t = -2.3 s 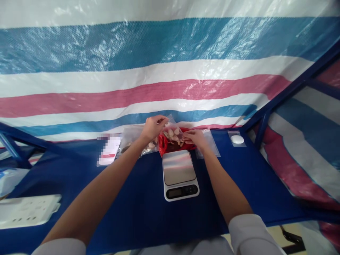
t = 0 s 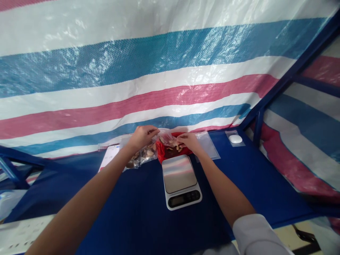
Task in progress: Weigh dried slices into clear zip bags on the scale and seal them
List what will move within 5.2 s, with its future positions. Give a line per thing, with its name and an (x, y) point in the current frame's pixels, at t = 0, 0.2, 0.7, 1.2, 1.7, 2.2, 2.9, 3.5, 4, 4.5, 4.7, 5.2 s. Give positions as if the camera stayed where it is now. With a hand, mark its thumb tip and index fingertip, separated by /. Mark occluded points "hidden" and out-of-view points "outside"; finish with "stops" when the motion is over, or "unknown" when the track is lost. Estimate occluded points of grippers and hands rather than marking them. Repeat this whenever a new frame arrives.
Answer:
clear zip bag: (167, 138) (167, 137) (164, 134) (167, 137) (173, 147) (177, 163) (177, 169) (182, 169) (185, 167) (187, 166) (189, 161) (209, 148)
right hand: (175, 140)/(176, 141) (178, 139)/(178, 140) (175, 139)/(176, 140) (179, 139)/(179, 139) (188, 146)/(187, 145) (189, 158)/(190, 153) (192, 159)/(190, 154) (197, 158)/(195, 152) (200, 155)/(197, 152) (203, 152)/(201, 150) (204, 151)/(201, 148) (215, 135)/(214, 134)

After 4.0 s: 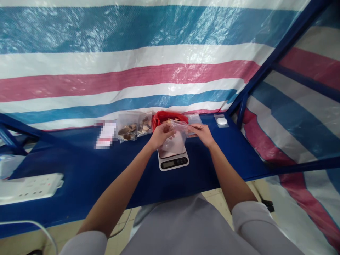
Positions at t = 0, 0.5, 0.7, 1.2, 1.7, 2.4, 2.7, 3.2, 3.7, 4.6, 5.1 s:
clear zip bag: (175, 137) (176, 137) (179, 133) (196, 124) stops
left hand: (179, 131)/(174, 130) (180, 130)/(176, 131) (184, 124)/(182, 127) (193, 130)/(194, 124) (199, 142)/(199, 138) (198, 143)/(195, 138) (198, 143)/(195, 139) (189, 135)/(188, 132) (155, 143)/(154, 136) (152, 145)/(151, 139) (138, 130)/(137, 124)
right hand: (188, 127)/(186, 127) (191, 125)/(190, 125) (191, 124)/(190, 124) (203, 114)/(202, 115) (199, 115)/(198, 113) (192, 125)/(188, 121) (192, 126)/(188, 121) (197, 128)/(193, 123) (190, 140)/(188, 134) (190, 140)/(189, 134) (189, 133)/(187, 129)

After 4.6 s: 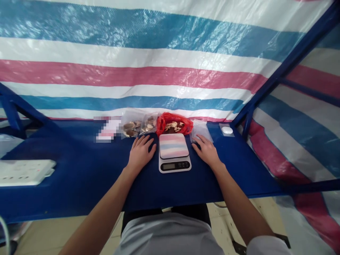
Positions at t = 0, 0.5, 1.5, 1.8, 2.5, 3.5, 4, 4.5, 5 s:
clear zip bag: (132, 125) (132, 125) (134, 123) (133, 124) (156, 126) (164, 140) (167, 141) stops
left hand: (154, 144)/(154, 139) (142, 127)/(142, 122) (136, 127)/(139, 123) (135, 124)/(138, 120) (158, 132)/(157, 125) (150, 138)/(147, 132) (170, 134)/(170, 134) (172, 131)/(169, 134) (172, 135)/(171, 137)
right hand: (194, 144)/(193, 138) (193, 137)/(191, 134) (193, 138)/(190, 134) (193, 138)/(191, 133) (182, 134)/(178, 127) (175, 134)/(175, 133) (173, 133)/(171, 131) (171, 135)/(170, 133) (170, 138)/(169, 137)

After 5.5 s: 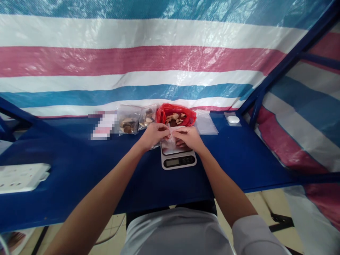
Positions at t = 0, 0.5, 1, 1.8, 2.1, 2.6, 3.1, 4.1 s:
clear zip bag: (168, 140) (168, 139) (168, 139) (166, 136) (166, 129) (164, 114) (167, 112) (168, 106)
left hand: (171, 133)/(171, 136) (170, 129)/(169, 133) (165, 131)/(163, 134) (163, 129)/(163, 123) (164, 136)/(164, 127) (161, 123)/(154, 122) (165, 115)/(162, 115) (165, 102)/(164, 97)
right hand: (172, 134)/(172, 135) (175, 130)/(174, 130) (177, 129)/(177, 129) (174, 125)/(173, 124) (172, 119)/(171, 117) (176, 102)/(174, 102) (178, 105)/(176, 108) (179, 106)/(178, 108)

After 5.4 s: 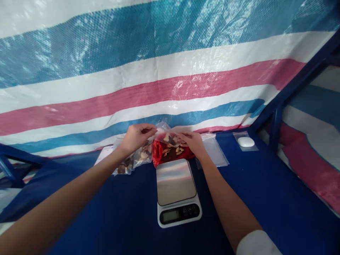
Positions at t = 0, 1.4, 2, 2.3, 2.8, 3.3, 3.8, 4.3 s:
clear zip bag: (167, 137) (161, 139) (158, 134) (159, 133) (163, 138) (164, 137) (175, 148) (202, 157)
left hand: (158, 131)/(156, 132) (149, 131)/(149, 132) (149, 127)/(149, 128) (152, 126)/(152, 125) (159, 136)/(159, 131) (155, 131)/(156, 134) (167, 147)/(167, 139) (202, 158)/(199, 159)
right hand: (177, 135)/(176, 134) (171, 142)/(170, 143) (172, 142)/(171, 140) (173, 142)/(172, 140) (178, 145)/(177, 143) (178, 147)/(179, 145) (192, 149)/(191, 145) (215, 151)/(211, 145)

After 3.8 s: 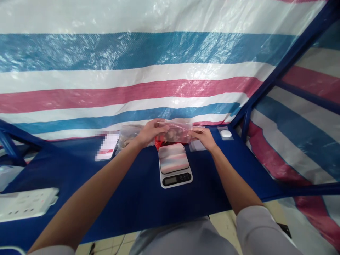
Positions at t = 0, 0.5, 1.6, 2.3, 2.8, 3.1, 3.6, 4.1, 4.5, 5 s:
clear zip bag: (176, 132) (194, 140) (200, 136) (199, 137) (199, 137) (198, 136) (199, 135) (199, 137) (198, 135) (197, 134)
left hand: (172, 129)/(171, 124) (195, 140)/(193, 141) (204, 153)/(204, 146) (204, 150)/(203, 147) (203, 149)/(202, 145) (203, 147)/(201, 145) (205, 145)/(202, 144) (201, 149)/(201, 145) (202, 147)/(201, 144) (197, 147)/(197, 144)
right hand: (188, 133)/(187, 132) (203, 135)/(201, 132) (201, 125)/(197, 127) (197, 127)/(194, 126) (203, 130)/(200, 128) (202, 130)/(200, 128) (202, 131)/(196, 129) (198, 136)/(193, 133) (197, 135)/(192, 132) (199, 138)/(196, 133)

